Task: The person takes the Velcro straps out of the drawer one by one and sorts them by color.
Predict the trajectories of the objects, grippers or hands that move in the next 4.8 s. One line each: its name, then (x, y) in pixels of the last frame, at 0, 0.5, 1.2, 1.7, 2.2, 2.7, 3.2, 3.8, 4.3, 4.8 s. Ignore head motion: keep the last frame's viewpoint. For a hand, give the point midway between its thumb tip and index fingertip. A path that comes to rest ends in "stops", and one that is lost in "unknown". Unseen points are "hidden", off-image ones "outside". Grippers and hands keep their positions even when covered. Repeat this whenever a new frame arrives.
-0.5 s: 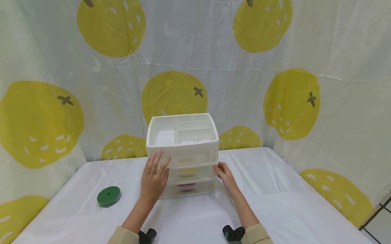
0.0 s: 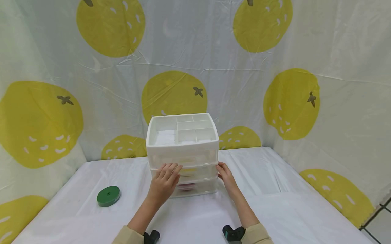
clear plastic middle drawer: (186, 174) (186, 174) (186, 174) (186, 173) (186, 175) (186, 176) (186, 179) (187, 184) (188, 190) (187, 194)
left hand: (183, 171) (189, 172) (191, 170) (191, 170) (192, 171) (194, 175) (195, 179) (196, 184) (196, 191) (195, 196)

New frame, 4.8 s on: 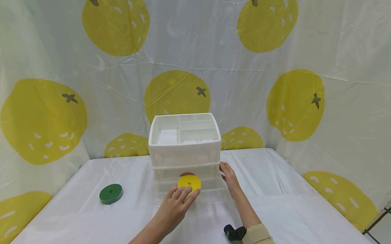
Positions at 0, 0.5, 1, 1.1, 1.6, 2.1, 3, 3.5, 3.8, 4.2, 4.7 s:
yellow Velcro strap roll: (189, 183) (189, 183) (189, 183) (189, 183) (189, 183) (189, 183) (190, 186) (191, 187) (191, 187) (187, 183) (177, 180)
left hand: (196, 196) (197, 199) (199, 202) (201, 202) (202, 189) (201, 183) (198, 192) (197, 193) (197, 192) (194, 188) (186, 185)

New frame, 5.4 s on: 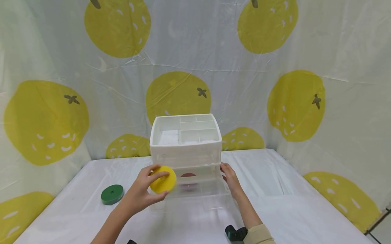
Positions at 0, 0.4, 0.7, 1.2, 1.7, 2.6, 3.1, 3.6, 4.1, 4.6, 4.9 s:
yellow Velcro strap roll: (162, 180) (145, 180) (135, 181) (121, 186) (110, 194) (99, 208) (100, 213) stops
left hand: (172, 186) (155, 184) (144, 184) (128, 190) (117, 195) (106, 205) (109, 210) (109, 210) unknown

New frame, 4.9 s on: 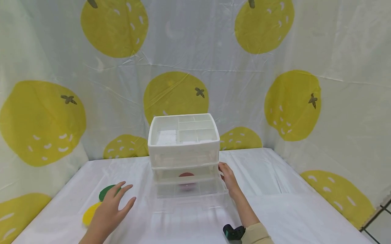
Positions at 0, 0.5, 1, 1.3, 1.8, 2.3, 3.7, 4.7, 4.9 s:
clear plastic middle drawer: (188, 199) (188, 199) (188, 199) (188, 199) (188, 198) (188, 198) (187, 185) (187, 178) (186, 177)
left hand: (136, 195) (147, 193) (160, 200) (167, 205) (168, 207) (168, 206) (171, 191) (170, 181) (170, 180)

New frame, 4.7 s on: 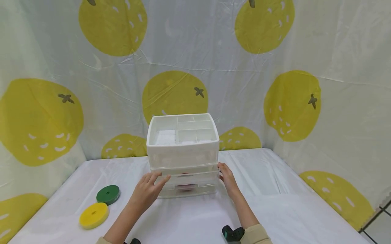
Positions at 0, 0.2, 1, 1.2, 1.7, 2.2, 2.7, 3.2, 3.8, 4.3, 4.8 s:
left hand: (169, 181) (169, 181) (169, 176) (169, 176) (171, 179) (175, 181) (189, 185) (192, 186) stops

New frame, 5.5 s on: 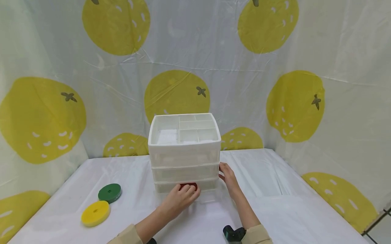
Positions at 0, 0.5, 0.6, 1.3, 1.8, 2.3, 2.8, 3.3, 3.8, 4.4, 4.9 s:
red Velcro strap roll: (188, 188) (188, 188) (188, 188) (188, 188) (188, 188) (188, 188) (188, 188) (188, 188) (189, 206) (188, 201) (186, 201)
clear plastic bottom drawer: (187, 195) (187, 199) (187, 200) (188, 208) stops
left hand: (197, 195) (196, 203) (196, 204) (196, 220) (196, 224) (201, 224) (197, 213) (196, 211) (196, 212) (196, 209) (194, 209)

